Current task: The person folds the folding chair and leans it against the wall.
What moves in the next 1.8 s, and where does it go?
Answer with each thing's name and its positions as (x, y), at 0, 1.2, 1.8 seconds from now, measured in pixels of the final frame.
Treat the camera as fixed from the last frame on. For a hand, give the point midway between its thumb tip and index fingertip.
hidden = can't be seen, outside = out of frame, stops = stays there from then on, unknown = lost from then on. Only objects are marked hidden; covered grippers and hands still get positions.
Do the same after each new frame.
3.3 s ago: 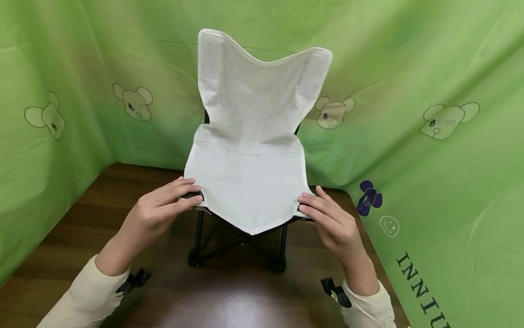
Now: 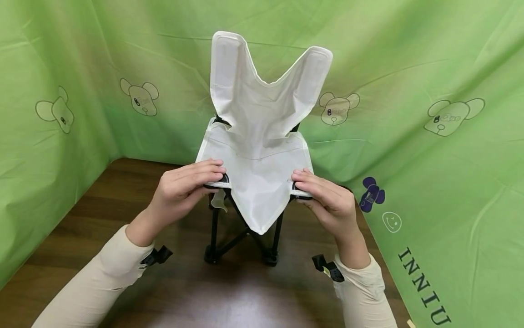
left hand: (234, 184) (241, 182) (245, 178)
right hand: (311, 193) (308, 190) (303, 185)

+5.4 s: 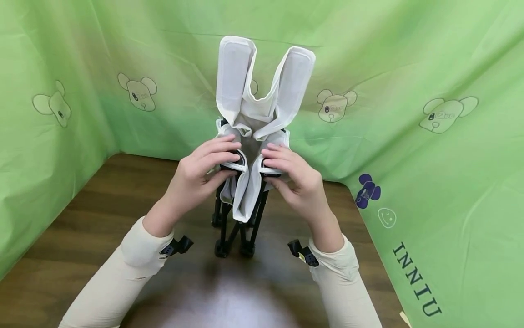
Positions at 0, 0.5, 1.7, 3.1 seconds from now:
left hand: (251, 165) (227, 159) (226, 204) (239, 220)
right hand: (279, 170) (299, 168) (295, 193) (272, 214)

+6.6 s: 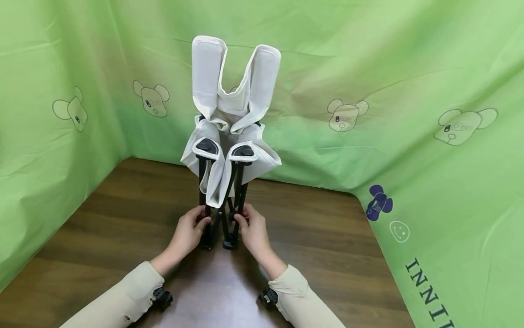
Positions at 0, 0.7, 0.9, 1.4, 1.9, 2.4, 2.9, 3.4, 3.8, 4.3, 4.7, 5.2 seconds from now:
white folding chair with black frame: (226, 141) (224, 141) (223, 141) (216, 134) (213, 131) (212, 130) (211, 127) (209, 126) (208, 125) stops
left hand: (225, 216) (225, 215) (224, 214) (219, 208) (216, 202) (216, 200) (216, 199) (216, 197) stops
right hand: (249, 212) (249, 212) (248, 212) (242, 206) (239, 201) (239, 200) (239, 199) (238, 198) stops

